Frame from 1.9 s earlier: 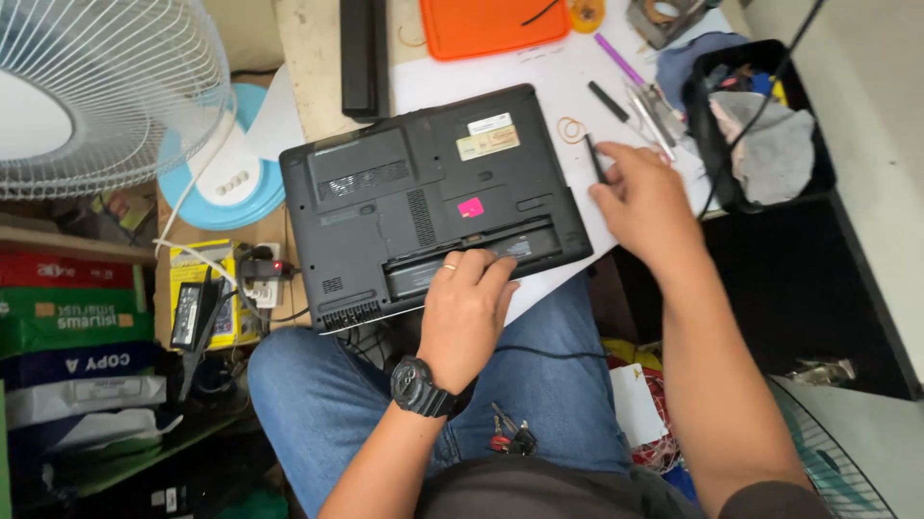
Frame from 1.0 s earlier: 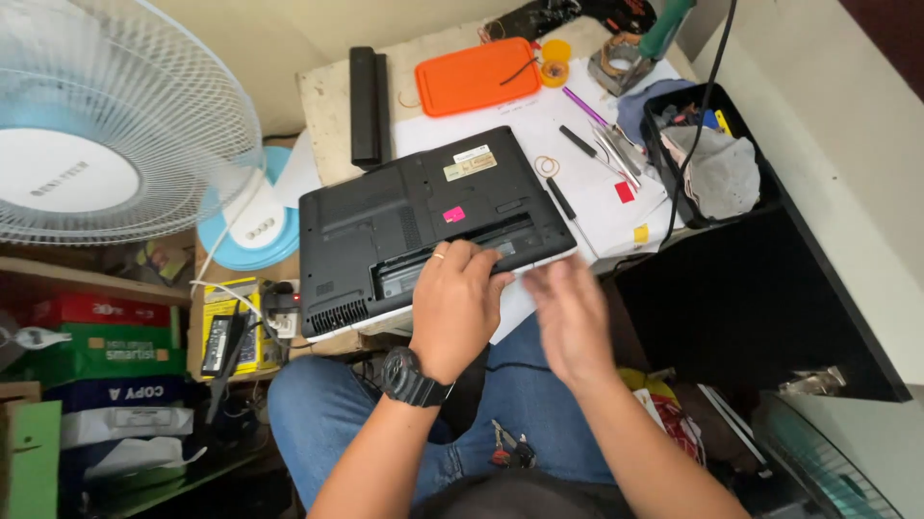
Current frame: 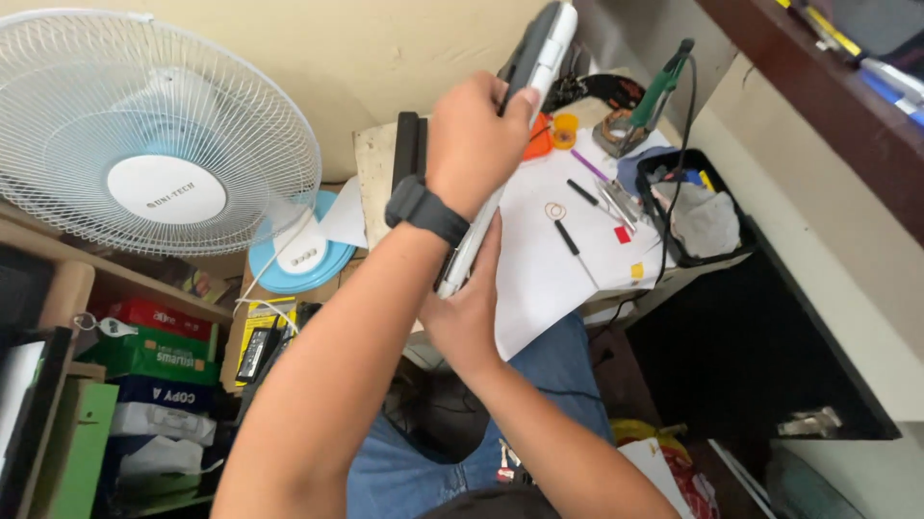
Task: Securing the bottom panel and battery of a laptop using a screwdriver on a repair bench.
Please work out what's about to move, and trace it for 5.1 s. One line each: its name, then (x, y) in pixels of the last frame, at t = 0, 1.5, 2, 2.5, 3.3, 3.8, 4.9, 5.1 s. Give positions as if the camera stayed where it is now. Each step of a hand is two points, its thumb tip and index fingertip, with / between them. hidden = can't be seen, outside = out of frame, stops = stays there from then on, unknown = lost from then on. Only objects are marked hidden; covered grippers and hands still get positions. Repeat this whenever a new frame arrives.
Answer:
black laptop: (505, 144) (440, 240) (441, 290) (440, 296) (443, 284) stops
black-handled precision screwdriver: (575, 252) (575, 252) (575, 252) (575, 252) (577, 250) (593, 280) (523, 349) (512, 356)
left hand: (527, 91)/(506, 118) (559, 187)/(526, 189) (544, 292)/(526, 289) (559, 301)/(521, 306) (493, 224)/(495, 246) (471, 220)/(473, 241) (361, 287)/(366, 310) (353, 294)/(359, 316)
right hand: (406, 270)/(500, 209) (421, 336)/(455, 277) (393, 388)/(396, 346) (498, 394)/(490, 390) (574, 254)/(570, 241) (566, 281)/(553, 265) (507, 357)/(488, 328) (497, 365)/(474, 333)

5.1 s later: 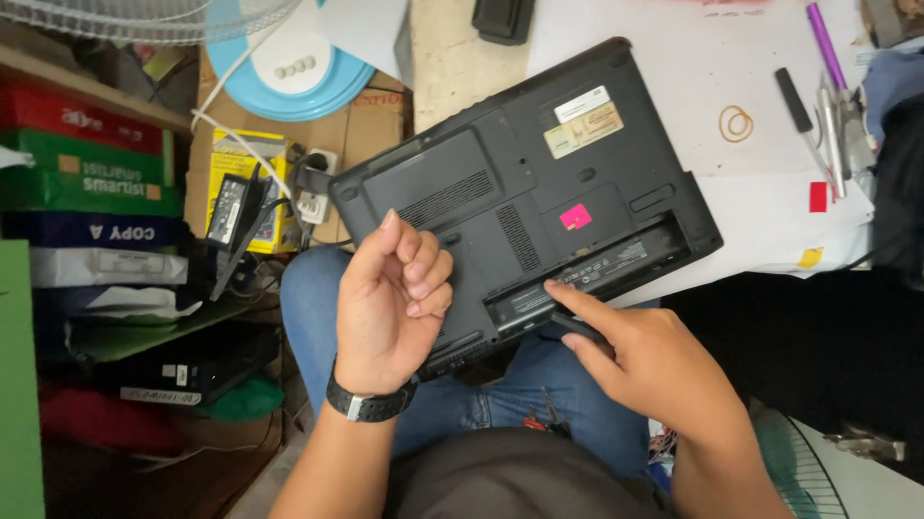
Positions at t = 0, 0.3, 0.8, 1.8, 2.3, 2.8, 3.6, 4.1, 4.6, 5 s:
black-handled precision screwdriver: (598, 339) (567, 348) (598, 328) (553, 329) (482, 326) (501, 297) (525, 333) (491, 376) (487, 375) (461, 417)
left hand: (394, 218)/(401, 261) (382, 231)/(389, 273) (382, 233)/(387, 276) (385, 230)/(462, 239) (387, 235)/(482, 246) (294, 273)/(312, 266) (404, 274)/(415, 258) (375, 282)/(405, 262) stops
right hand: (573, 342)/(550, 286) (550, 357)/(520, 302) (573, 329)/(556, 305) (515, 325)/(513, 300) (465, 324)/(459, 311) (477, 302)/(479, 298) (504, 348)/(499, 350) (462, 370)/(461, 364) (461, 367)/(458, 361) (466, 396)/(445, 403)

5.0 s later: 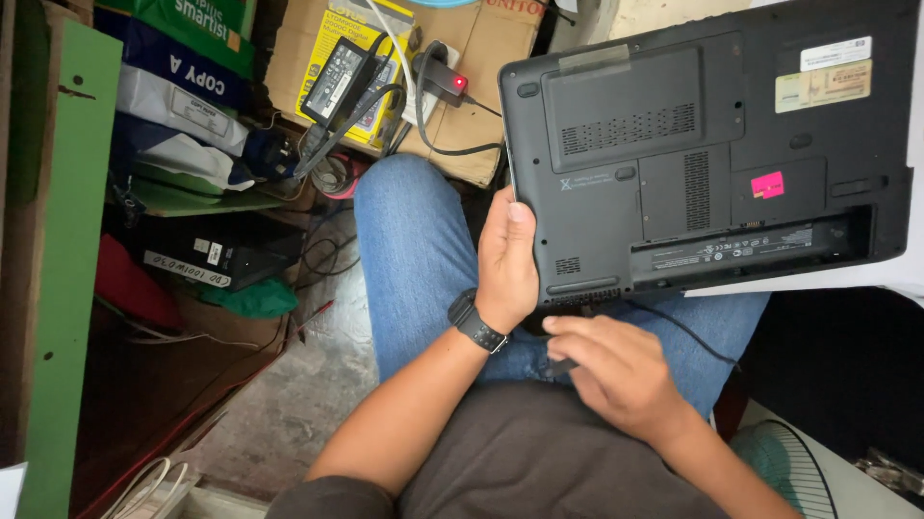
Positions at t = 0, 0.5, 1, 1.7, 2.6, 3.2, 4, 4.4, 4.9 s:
black laptop: (707, 159) (711, 160) (722, 152) (726, 144) (682, 128) (666, 126) (686, 127) (678, 123) (697, 136)
black-handled precision screwdriver: (566, 366) (572, 350) (583, 354) (593, 353) (830, 279) (875, 284) (842, 281) (809, 282) (791, 285)
left hand: (516, 207)/(544, 193) (515, 213)/(541, 196) (511, 216)/(549, 208) (514, 219)/(549, 202) (499, 210)/(515, 191) (492, 215)/(514, 189) (514, 211)/(548, 191) (487, 214)/(516, 199) (515, 207)/(549, 193)
right hand: (577, 345)/(554, 348) (589, 335)/(566, 332) (578, 336)/(572, 333) (585, 338)/(577, 339) (795, 258)/(787, 258) (844, 265)/(835, 265) (806, 266)/(800, 262) (770, 267)/(791, 259) (741, 268)/(769, 262)

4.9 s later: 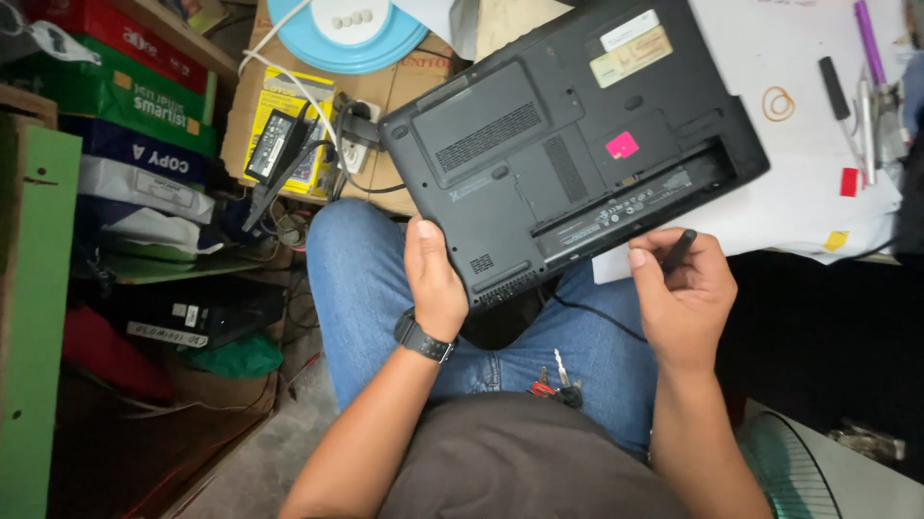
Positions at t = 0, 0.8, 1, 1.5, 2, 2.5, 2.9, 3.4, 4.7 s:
black-handled precision screwdriver: (676, 255) (726, 220) (751, 185) (767, 146) outside (718, 201) (711, 202) (678, 210) (691, 198)
left hand: (419, 221)/(452, 207) (603, 222)/(620, 202) (709, 202)/(730, 198) (696, 171)/(705, 166) (594, 178)/(562, 192) (549, 218)/(534, 219) (546, 218)/(533, 220) (514, 187)/(517, 191) (528, 195)/(527, 196)
right hand: (633, 248)/(652, 238) (674, 217)/(711, 180) (689, 198)/(724, 148) (709, 167)/(707, 127) (914, 143)/(902, 109) (701, 206)/(771, 160) (693, 208)/(757, 163) (658, 211)/(712, 169) (655, 203)/(674, 175)

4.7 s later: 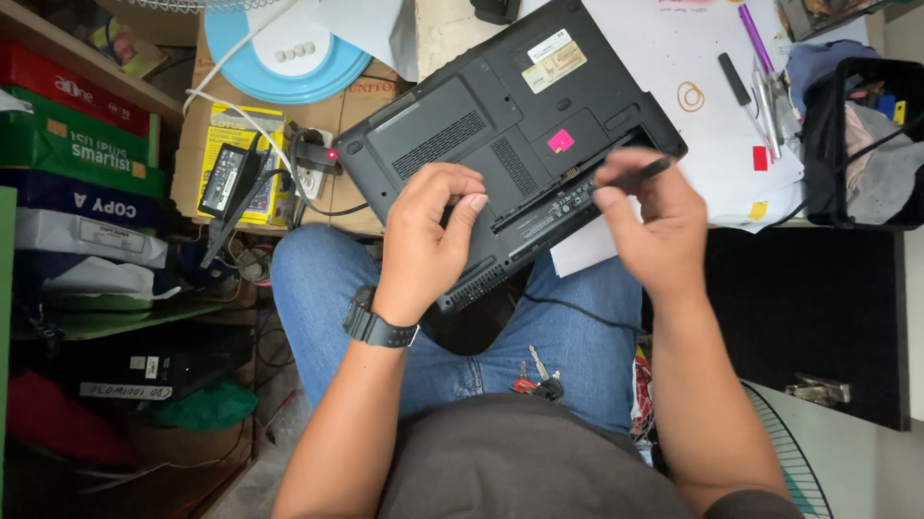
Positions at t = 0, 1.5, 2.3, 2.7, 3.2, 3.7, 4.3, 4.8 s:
black-handled precision screwdriver: (630, 177) (652, 169) (583, 186) (570, 175) (684, 160) (681, 177) (637, 196) (617, 206)
left hand: (482, 189)/(482, 190) (524, 199)/(533, 185) (508, 199)/(528, 179) (495, 194)/(514, 176) (562, 194)/(565, 189) (617, 200)/(620, 195) (543, 194)/(552, 189) (557, 201)/(564, 197)
right hand: (599, 186)/(612, 158) (609, 181)/(627, 156) (589, 197)/(591, 201) (580, 195)/(589, 196) (633, 188)/(630, 184) (636, 191)/(635, 189) (641, 198)/(632, 189) (625, 210)/(633, 201)

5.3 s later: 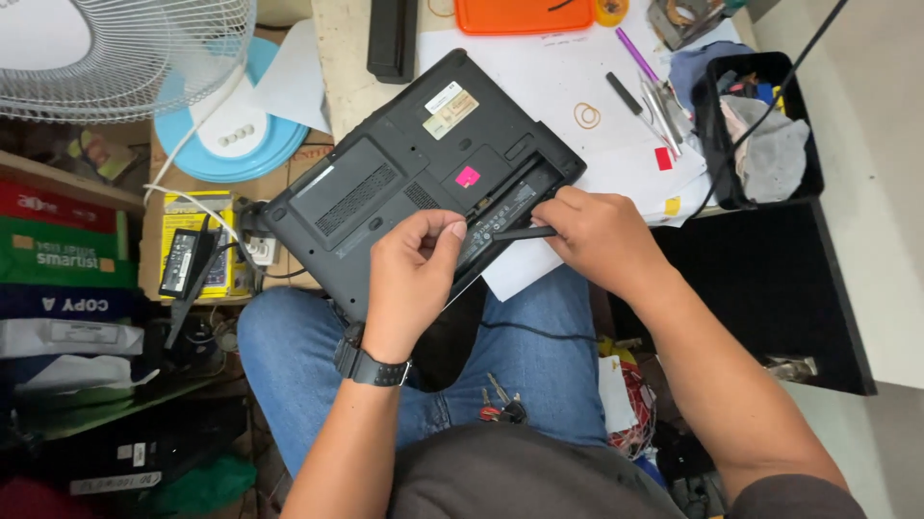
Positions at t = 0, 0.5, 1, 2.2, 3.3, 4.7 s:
black-handled precision screwdriver: (537, 232) (613, 165) (591, 180) (562, 181) (557, 179) (579, 190)
left hand: (452, 225)/(462, 221) (490, 241)/(489, 232) (493, 248)/(493, 233) (494, 249)/(494, 232) (493, 248)/(493, 233) (449, 224)/(457, 213)
right hand: (542, 221)/(545, 222) (604, 182)/(598, 161) (568, 196)/(644, 126) (568, 181)/(556, 136) (546, 194)/(547, 146) (566, 192)/(579, 158)

